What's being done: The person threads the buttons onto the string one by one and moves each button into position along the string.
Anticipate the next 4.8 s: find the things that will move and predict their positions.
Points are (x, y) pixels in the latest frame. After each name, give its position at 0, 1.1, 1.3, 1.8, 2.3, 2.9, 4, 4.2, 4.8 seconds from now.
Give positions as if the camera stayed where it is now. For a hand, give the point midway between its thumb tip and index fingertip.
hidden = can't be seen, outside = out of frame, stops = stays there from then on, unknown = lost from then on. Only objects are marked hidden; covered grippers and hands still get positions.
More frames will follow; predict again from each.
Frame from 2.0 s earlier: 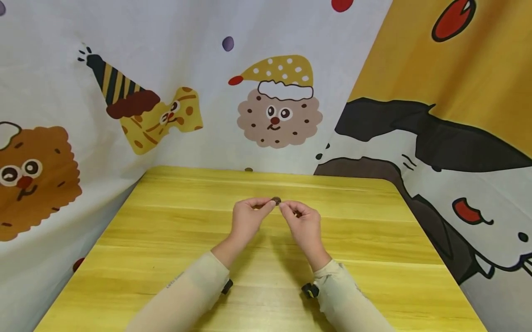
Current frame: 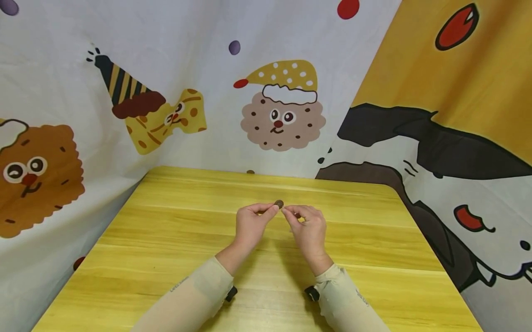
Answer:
dark brown button: (279, 204) (282, 206) (280, 205) (281, 204) (283, 206) (283, 206) (283, 206) (284, 207) (282, 216)

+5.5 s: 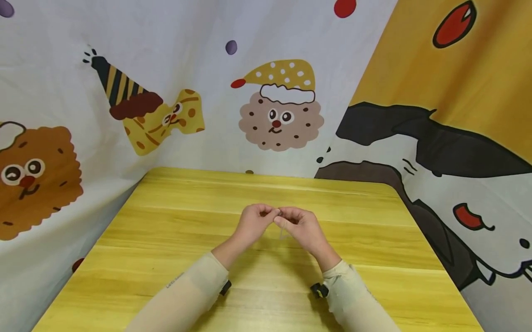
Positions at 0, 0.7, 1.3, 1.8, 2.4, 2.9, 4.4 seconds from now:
dark brown button: (278, 213) (279, 220) (297, 230) (294, 234) stops
pinkish-mauve button: hidden hidden (256, 230) (256, 230) (256, 230) (256, 228) (269, 205)
thin pale string: (281, 231) (279, 222) (278, 212) (276, 222) (287, 221) (285, 222) (282, 210)
left hand: (281, 213) (282, 212) (265, 198) (273, 209) (261, 224) (259, 230) (268, 204)
right hand: (276, 216) (278, 229) (292, 234) (273, 211) (283, 216) (282, 219) (281, 210)

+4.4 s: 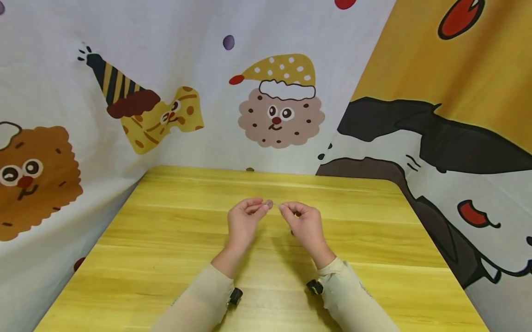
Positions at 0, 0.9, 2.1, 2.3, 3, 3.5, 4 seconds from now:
pinkish-mauve button: (269, 204) (272, 206) (274, 210) (275, 212) (275, 218) (271, 220) (275, 218)
thin pale string: (282, 208) (279, 210) (277, 212) (277, 214) (275, 219) (273, 226) (272, 213)
left hand: (267, 203) (270, 208) (272, 210) (273, 211) (273, 212) (270, 210) (266, 203)
right hand: (281, 209) (281, 212) (279, 214) (278, 212) (276, 218) (272, 218) (275, 221)

